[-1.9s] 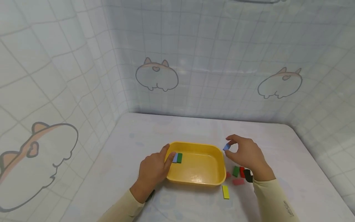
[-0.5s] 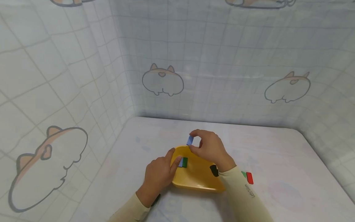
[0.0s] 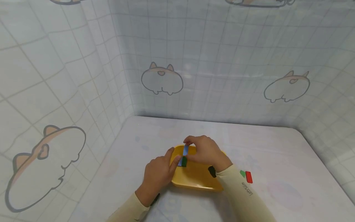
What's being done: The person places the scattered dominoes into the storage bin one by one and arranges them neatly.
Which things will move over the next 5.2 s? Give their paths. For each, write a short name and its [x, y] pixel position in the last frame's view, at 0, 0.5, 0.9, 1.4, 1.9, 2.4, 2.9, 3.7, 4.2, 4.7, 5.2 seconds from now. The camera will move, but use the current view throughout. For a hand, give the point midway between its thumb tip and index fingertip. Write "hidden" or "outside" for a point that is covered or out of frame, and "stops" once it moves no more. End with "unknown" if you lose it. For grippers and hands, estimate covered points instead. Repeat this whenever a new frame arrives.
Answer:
light blue domino: [185, 150] [188, 159] [189, 162] stops
right hand: [180, 151] [181, 159] [182, 162] [182, 162] [182, 162] [182, 161] [190, 157] [221, 150] [232, 160] [233, 164] [232, 167]

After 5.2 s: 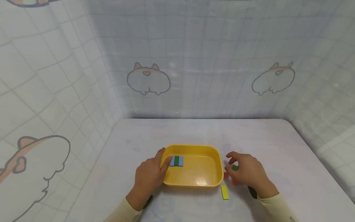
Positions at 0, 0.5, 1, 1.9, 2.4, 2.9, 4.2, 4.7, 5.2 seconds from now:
pink domino: [226, 175] [226, 175] [226, 175] [225, 175] [226, 172] [226, 170] [226, 170] [227, 157] [216, 144]
right hand: [222, 164] [221, 169] [219, 172] [218, 174] [217, 171] [219, 171] [218, 169] [220, 157] [210, 147]

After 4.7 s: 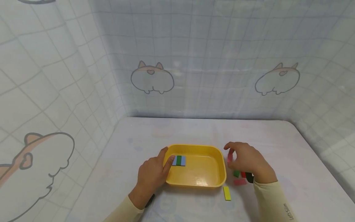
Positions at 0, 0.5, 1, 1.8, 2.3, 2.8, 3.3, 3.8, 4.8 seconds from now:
pink domino: [230, 157] [220, 144] [206, 140] [190, 140] [189, 144] [189, 150] [193, 158] [192, 159] [189, 160]
right hand: [224, 158] [214, 147] [202, 141] [186, 142] [184, 148] [185, 153] [186, 160] [185, 160] [182, 161]

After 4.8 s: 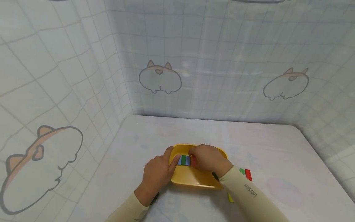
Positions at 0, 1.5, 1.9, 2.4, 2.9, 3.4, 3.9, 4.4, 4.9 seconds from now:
right hand: [186, 162] [186, 160] [189, 158] [203, 152] [224, 150] [230, 163] [228, 169] [225, 180] [225, 190]

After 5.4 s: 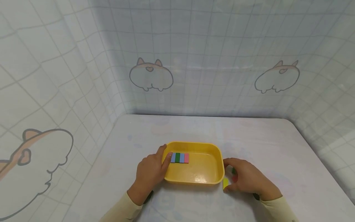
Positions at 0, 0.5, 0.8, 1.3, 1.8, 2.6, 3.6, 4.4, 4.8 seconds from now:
yellow domino: [225, 183] [227, 175] [227, 174] [227, 174] [227, 174] [228, 150] [200, 133] [184, 140] [185, 147]
right hand: [218, 180] [219, 175] [220, 175] [221, 175] [221, 175] [223, 153] [196, 135] [180, 143] [180, 150]

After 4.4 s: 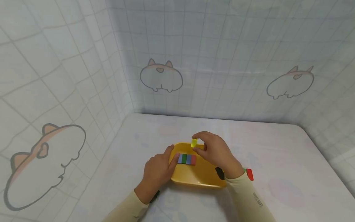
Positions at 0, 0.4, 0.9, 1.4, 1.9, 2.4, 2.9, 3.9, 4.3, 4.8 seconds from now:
yellow domino: [194, 142] [194, 150] [197, 155] [199, 159] stops
right hand: [188, 145] [189, 152] [190, 156] [192, 160] [192, 161] [191, 160] [191, 160] [200, 157] [218, 154] [236, 161]

